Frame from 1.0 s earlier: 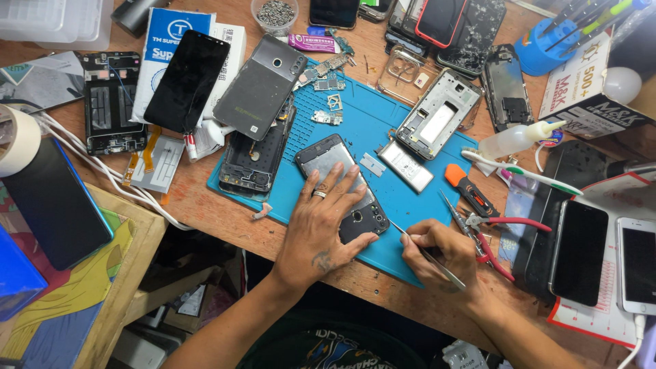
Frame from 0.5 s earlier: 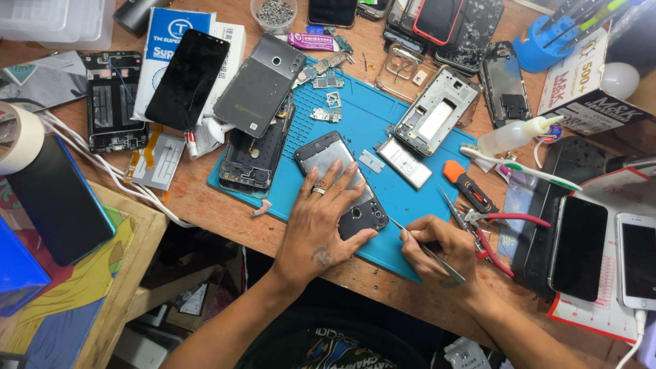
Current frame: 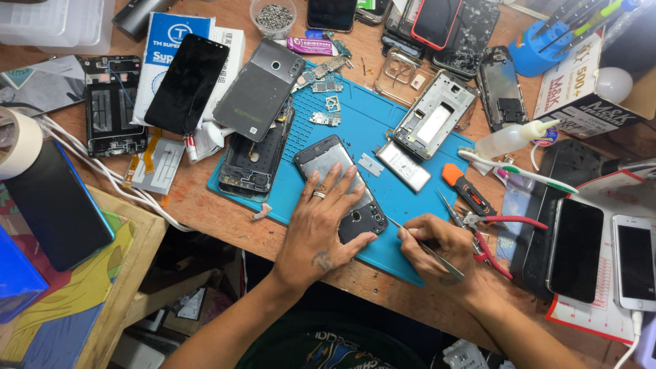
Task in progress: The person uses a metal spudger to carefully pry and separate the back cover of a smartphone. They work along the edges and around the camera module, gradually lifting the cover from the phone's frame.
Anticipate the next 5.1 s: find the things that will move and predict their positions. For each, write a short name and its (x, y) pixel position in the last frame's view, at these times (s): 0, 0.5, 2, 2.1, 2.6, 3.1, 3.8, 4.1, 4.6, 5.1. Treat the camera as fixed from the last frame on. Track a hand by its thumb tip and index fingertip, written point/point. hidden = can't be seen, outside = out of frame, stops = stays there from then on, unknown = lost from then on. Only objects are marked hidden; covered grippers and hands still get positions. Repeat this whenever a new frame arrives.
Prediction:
thin metal spudger tool: (426, 248) (413, 227) (398, 260) (396, 258) (403, 260) (392, 257) (394, 255) (397, 253) (390, 245) (392, 248)
right hand: (402, 231)/(408, 229) (389, 209)/(395, 209) (384, 246)/(397, 254) (380, 241)/(397, 252) (387, 242)/(403, 254) (377, 244)/(394, 250) (380, 240)/(393, 248) (382, 237)/(396, 244) (376, 231)/(392, 236) (377, 235)/(393, 241)

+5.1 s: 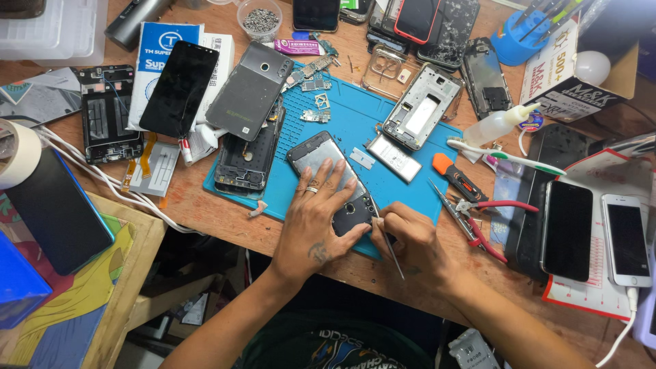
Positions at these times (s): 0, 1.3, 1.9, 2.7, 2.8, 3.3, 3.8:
thin metal spudger tool: (386, 238) (401, 222) (396, 218) (394, 219) (393, 219) (394, 218) (397, 212)
left hand: (367, 228)/(352, 183) (352, 218)/(344, 186) (336, 203)/(335, 188) stops
right hand: (372, 226)/(387, 231) (382, 212)/(384, 202) (376, 213)/(380, 200) (373, 214)/(377, 199) (373, 214)/(378, 198) (381, 212)/(378, 196) (379, 211)/(382, 181)

